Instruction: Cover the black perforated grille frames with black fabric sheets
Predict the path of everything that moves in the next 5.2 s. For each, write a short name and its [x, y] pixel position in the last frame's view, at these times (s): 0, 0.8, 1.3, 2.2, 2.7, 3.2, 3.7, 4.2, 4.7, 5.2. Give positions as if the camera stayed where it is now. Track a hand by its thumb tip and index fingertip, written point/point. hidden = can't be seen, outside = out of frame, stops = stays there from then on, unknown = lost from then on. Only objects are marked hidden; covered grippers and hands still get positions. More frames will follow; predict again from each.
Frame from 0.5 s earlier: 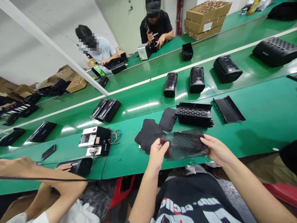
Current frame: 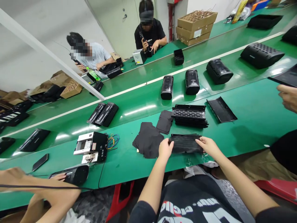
black perforated grille frame: [187, 142] [188, 145] [189, 145] [201, 145] [221, 142] [240, 139] [243, 143] stops
black fabric sheet: [187, 144] [188, 145] [189, 145] [202, 145] [221, 142] [240, 139] [243, 143] stops
black fabric sheet: [151, 146] [151, 146] [151, 146] [151, 146] [151, 146] [151, 146] [151, 146] [152, 149] [151, 151] [185, 162]
stack of black perforated grille frames: [190, 116] [190, 116] [190, 116] [190, 116] [190, 115] [190, 116] [187, 140] [182, 151] stops
left hand: [173, 142]/[172, 144] [175, 140]/[172, 138] [176, 141]/[171, 137] [176, 135]/[173, 133] [179, 121]/[173, 119] [179, 125]/[178, 124] [181, 153]/[178, 151] [148, 158]/[142, 156] [148, 157]/[148, 161] [181, 168]/[185, 166]
right hand: [195, 140]/[198, 144] [197, 141]/[201, 141] [199, 139]/[204, 143] [217, 149]/[219, 149] unknown

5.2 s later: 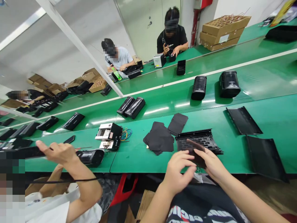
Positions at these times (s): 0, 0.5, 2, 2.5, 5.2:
black fabric sheet: [197, 153] [200, 154] [197, 140] [200, 140] [265, 145]
black perforated grille frame: hidden hidden [196, 140] [199, 140] [265, 145]
black fabric sheet: hidden hidden hidden [160, 133] [170, 121]
left hand: [191, 164]/[194, 163] [183, 152]/[185, 150] [181, 139]/[178, 138] [180, 137]/[177, 132] [171, 116]/[170, 116]
right hand: [194, 149]/[188, 140] [210, 145]/[200, 141] [205, 137]/[210, 139] [211, 133]/[212, 132] unknown

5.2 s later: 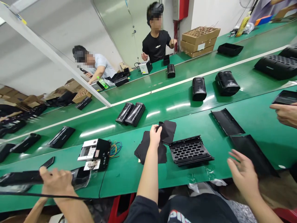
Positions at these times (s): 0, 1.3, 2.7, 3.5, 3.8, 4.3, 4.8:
black fabric sheet: [161, 132] outside [179, 203] [152, 156] [151, 155] [147, 154] [147, 154]
black fabric sheet: hidden hidden hidden hidden hidden [149, 138] [158, 135]
left hand: [161, 128]/[160, 127] [155, 185]/[155, 154] [147, 180]/[150, 153] [147, 159]/[142, 147] [146, 156]/[140, 149] [164, 139]/[160, 137] [159, 130]/[158, 128]

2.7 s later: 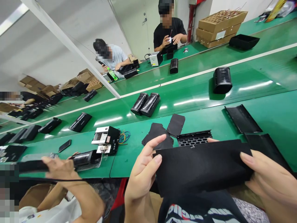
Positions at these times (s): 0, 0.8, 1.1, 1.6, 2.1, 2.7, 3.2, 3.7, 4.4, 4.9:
black fabric sheet: [203, 167] [163, 141] [159, 142] [157, 141] stops
black fabric sheet: hidden hidden hidden [156, 129] [167, 126] [191, 147] [199, 154] [186, 159] [183, 151] [202, 134]
left hand: [162, 157]/[163, 136] [155, 145]/[150, 135] [153, 145]/[147, 138] [171, 130]/[167, 128] [167, 120]/[166, 119] [166, 138]/[165, 132] [165, 147]/[169, 138] [179, 152]/[179, 148] [176, 156]/[172, 146] [161, 155]/[160, 153]
right hand: [233, 154]/[210, 142] [216, 137]/[204, 130] [226, 137]/[217, 131] [224, 143]/[215, 137] [209, 140]/[203, 136] [211, 135]/[202, 134] [228, 141]/[211, 134] [198, 146]/[197, 134] [187, 149]/[187, 154] [217, 131]/[215, 132]

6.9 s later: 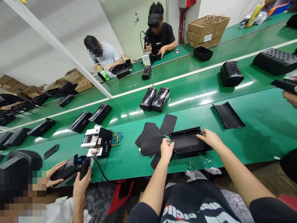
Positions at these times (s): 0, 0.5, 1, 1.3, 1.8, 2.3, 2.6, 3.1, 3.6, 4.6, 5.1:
black fabric sheet: [189, 142] [190, 140] [193, 140] [194, 141] [217, 118] [213, 121] stops
black perforated grille frame: [189, 141] [190, 139] [193, 140] [193, 141] [217, 119] [213, 121] stops
black fabric sheet: [155, 162] [155, 162] [155, 162] [155, 162] [155, 162] [163, 159] [166, 157] [168, 156] [180, 145] [184, 147] [186, 153]
left hand: [173, 143]/[170, 142] [171, 141]/[168, 140] [169, 144]/[164, 139] [169, 143]/[165, 138] [109, 166]/[105, 163] [78, 173]/[85, 170] [161, 158]/[157, 157] [168, 160]/[166, 155] [162, 160]/[159, 156] [183, 156]/[176, 145] [167, 149]/[173, 147]
right hand: [197, 135]/[202, 135] [204, 132]/[205, 131] [212, 131]/[212, 129] [214, 135]/[213, 133] [223, 128]/[221, 129] [218, 129]/[222, 124] [171, 161]/[169, 160] [168, 160]/[169, 163] [187, 139]/[185, 141] [196, 135]/[193, 137] [199, 142]/[191, 137]

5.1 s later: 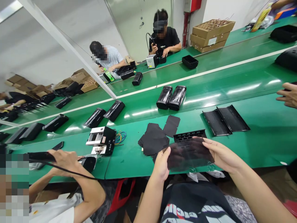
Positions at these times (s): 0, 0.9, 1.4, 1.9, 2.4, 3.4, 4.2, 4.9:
black fabric sheet: [189, 154] [191, 156] [192, 146] [192, 143] [192, 143] [198, 148] [202, 148] [202, 139]
black perforated grille frame: hidden [193, 139] [193, 139] [193, 142] [194, 142] [205, 148] [213, 148] [208, 137]
left hand: [171, 148]/[176, 147] [171, 149]/[176, 146] [178, 141]/[180, 146] [177, 144]/[175, 142] [177, 141]/[175, 142] [173, 146]/[168, 138] [171, 151]/[165, 136] [165, 143]/[162, 135]
right hand: [202, 143]/[194, 138] [209, 144]/[202, 140] [201, 136]/[202, 138] [201, 138]/[205, 138] [202, 138]/[206, 139] [223, 140]/[221, 142] [232, 143]/[225, 136] [229, 136]/[223, 132]

